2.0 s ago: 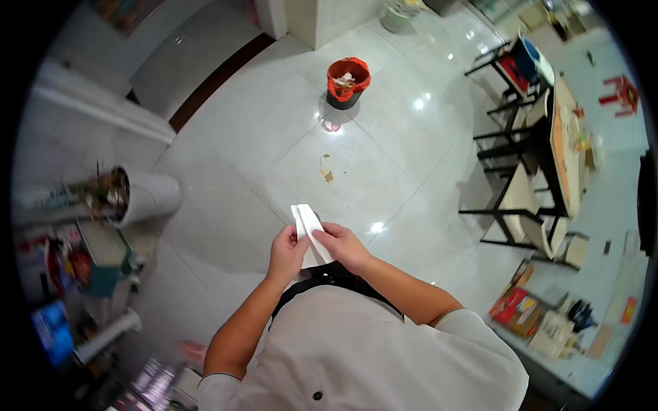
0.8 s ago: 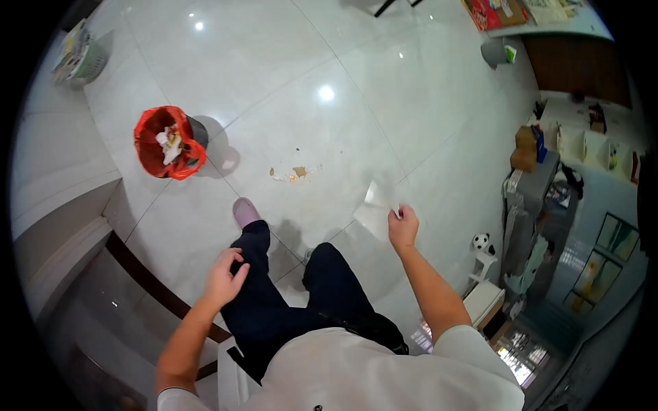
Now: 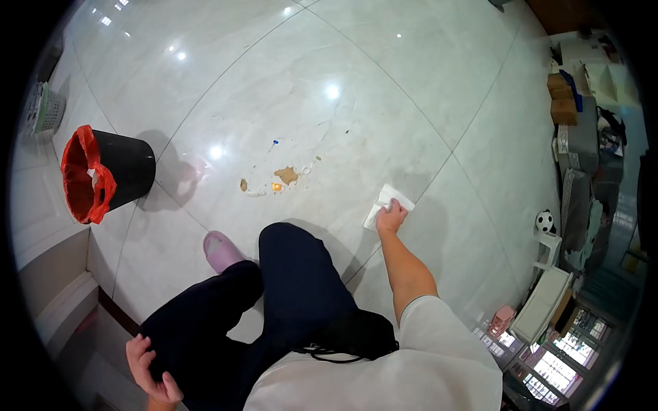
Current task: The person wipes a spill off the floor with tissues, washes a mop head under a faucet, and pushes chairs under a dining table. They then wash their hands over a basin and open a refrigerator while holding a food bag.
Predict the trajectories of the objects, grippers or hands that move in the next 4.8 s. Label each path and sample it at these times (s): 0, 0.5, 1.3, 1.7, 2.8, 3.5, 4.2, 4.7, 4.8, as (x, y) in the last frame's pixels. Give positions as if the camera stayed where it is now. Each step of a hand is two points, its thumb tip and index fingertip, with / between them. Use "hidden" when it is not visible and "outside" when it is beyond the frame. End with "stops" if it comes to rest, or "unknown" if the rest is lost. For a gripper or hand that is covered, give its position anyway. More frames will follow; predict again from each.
white paper tissue: (388, 204) (339, 129) (346, 118) (268, 153) (151, 195) (196, 135) (256, 142) (327, 143) (304, 156)
left hand: (166, 373)/(152, 357) (159, 356)/(145, 344) (220, 231)/(218, 229) (211, 306)/(203, 275) (169, 325)/(154, 288) (176, 325)/(162, 284) (178, 307)/(169, 266) (201, 319)/(188, 276) (202, 316)/(187, 273)
right hand: (386, 206)/(393, 200) (344, 120)/(343, 115) (352, 109)/(349, 105) (269, 158)/(265, 157) (158, 190)/(155, 190) (200, 132)/(198, 134) (262, 142)/(257, 141) (330, 136)/(328, 132) (311, 149)/(309, 143)

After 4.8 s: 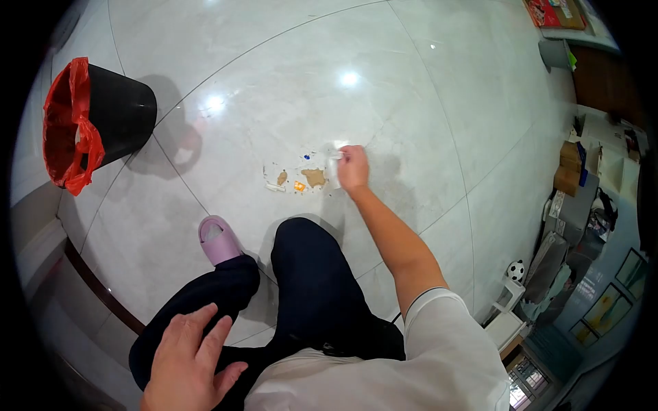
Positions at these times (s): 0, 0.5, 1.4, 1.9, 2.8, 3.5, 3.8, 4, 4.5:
white paper tissue: (338, 159) (345, 184) (271, 178) (301, 159) (302, 143) (282, 178) (309, 177) (319, 178) (325, 178)
brown and orange scraps: (307, 180) (307, 180) (307, 180) (307, 180) hidden hidden hidden hidden (319, 190)
left hand: (242, 369)/(228, 325) (249, 375)/(233, 333) (241, 369)/(222, 327) (236, 372)/(218, 335) (244, 370)/(225, 328) (246, 367)/(228, 323) (243, 364)/(223, 320) (243, 366)/(226, 324) (240, 371)/(221, 331)
right hand: (348, 154)/(348, 148) (358, 180)/(359, 175) (276, 188)/(274, 182) (303, 158)/(304, 147) (288, 156)/(306, 139) (281, 187)/(280, 184) (322, 186)/(311, 177) (332, 192)/(320, 178) (330, 190)/(329, 172)

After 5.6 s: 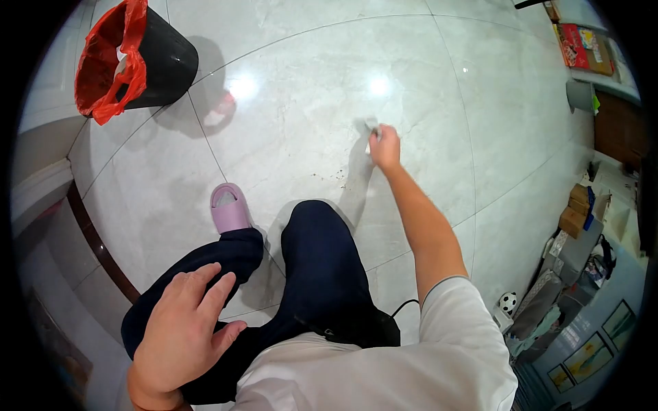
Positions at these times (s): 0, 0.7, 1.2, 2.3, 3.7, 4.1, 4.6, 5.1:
white paper tissue: (372, 134) (317, 71) (290, 145) (397, 98) (243, 79) (156, 75) (158, 58) (148, 60)
black trash bin with red liner: (135, 62) (135, 62) (135, 62) (141, 60) (198, 62) stops
left hand: (236, 329)/(229, 281) (239, 328)/(227, 275) (222, 327)/(207, 273) (104, 101)/(114, 105) (150, 137)/(155, 136) (141, 93)/(146, 97) (125, 65)/(130, 47) (128, 64)/(130, 50)
right hand: (373, 134)/(376, 128) (327, 74)/(321, 71) (304, 147)/(296, 142) (406, 106)/(404, 101) (224, 77)/(235, 67) (173, 51)/(201, 43) (194, 43)/(193, 35) (171, 89)/(155, 48)

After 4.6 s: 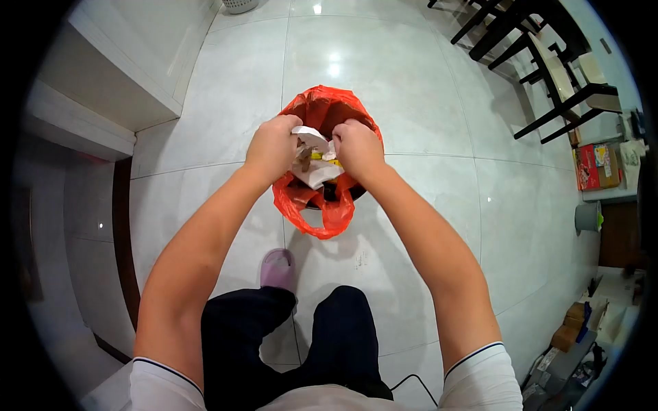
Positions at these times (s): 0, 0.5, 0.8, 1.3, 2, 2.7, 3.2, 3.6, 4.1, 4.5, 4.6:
white paper tissue: (311, 142) (310, 141) (309, 141) (384, 185) (420, 264) (417, 250) (404, 232) (375, 238) (351, 244) (403, 226) (390, 237)
left hand: (291, 131)/(298, 120) (298, 135)/(302, 125) (299, 133)/(300, 128) (364, 243)/(377, 213) (165, 314)/(161, 293) (169, 311)/(167, 292) (324, 279)/(329, 260) (338, 217)/(340, 195) (315, 262)/(316, 250) (324, 267)/(325, 256) (327, 268)/(327, 256)
right hand: (336, 146)/(335, 139) (317, 172)/(311, 132) (336, 163)/(332, 151) (392, 193)/(386, 179) (422, 270)/(432, 264) (419, 252)/(423, 246) (406, 238)/(408, 231) (380, 245)/(378, 237) (355, 249)/(353, 244) (402, 234)/(403, 227) (392, 244)/(392, 237)

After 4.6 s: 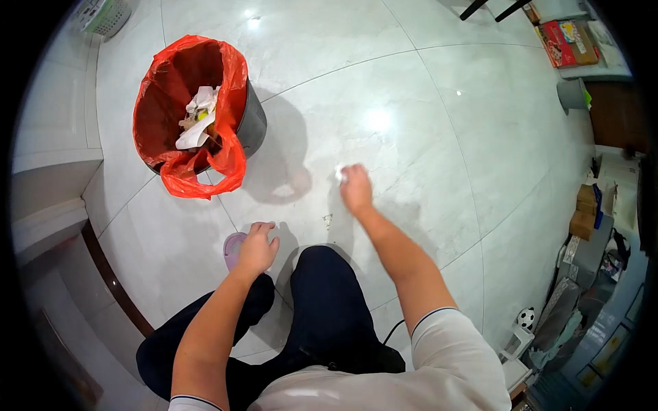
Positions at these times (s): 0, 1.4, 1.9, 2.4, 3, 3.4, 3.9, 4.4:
white paper tissue: (341, 174) (329, 217) (322, 226) (341, 218) (320, 224) (313, 214) (274, 215) (290, 212)
left hand: (276, 240)/(272, 226) (252, 398)/(229, 367) (251, 399)/(227, 366) (244, 397)/(224, 365) (242, 396)/(217, 361) (230, 392)/(210, 358) (217, 376)/(193, 336) (211, 355)/(196, 321)
right hand: (346, 181)/(343, 172) (336, 219)/(339, 218) (326, 226)/(329, 225) (350, 210)/(351, 205) (328, 231)/(323, 218) (321, 222)/(320, 218) (283, 213)/(282, 209) (297, 225)/(294, 221)

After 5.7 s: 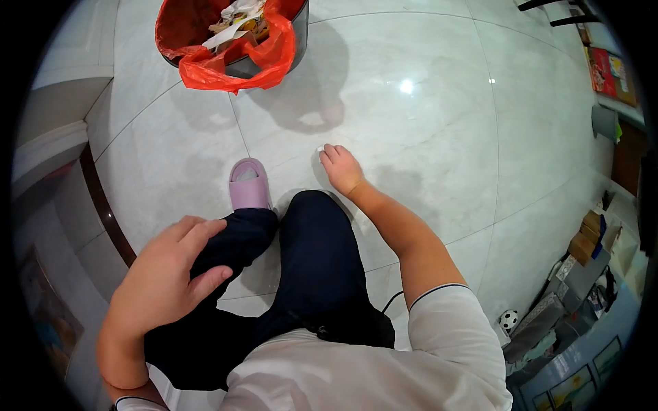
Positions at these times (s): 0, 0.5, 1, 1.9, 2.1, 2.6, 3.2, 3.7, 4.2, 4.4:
white paper tissue: (322, 149) (328, 66) outside (382, 162) (379, 158) (378, 163) (322, 127) (377, 168) (343, 171) (345, 200)
left hand: (226, 276)/(220, 230) (221, 331)/(212, 288) (221, 345)/(205, 304) (240, 355)/(233, 318) (250, 359)/(245, 324) (257, 366)/(248, 332) (241, 364)/(231, 324) (243, 367)/(231, 333) (255, 371)/(245, 339) (254, 369)/(242, 336)
right hand: (327, 163)/(324, 156) (322, 73)/(325, 63) outside (390, 161)/(391, 163) (387, 159)/(390, 160) (376, 172)/(379, 168) (326, 133)/(325, 132) (380, 174)/(380, 168) (345, 176)/(348, 171) (346, 200)/(350, 196)

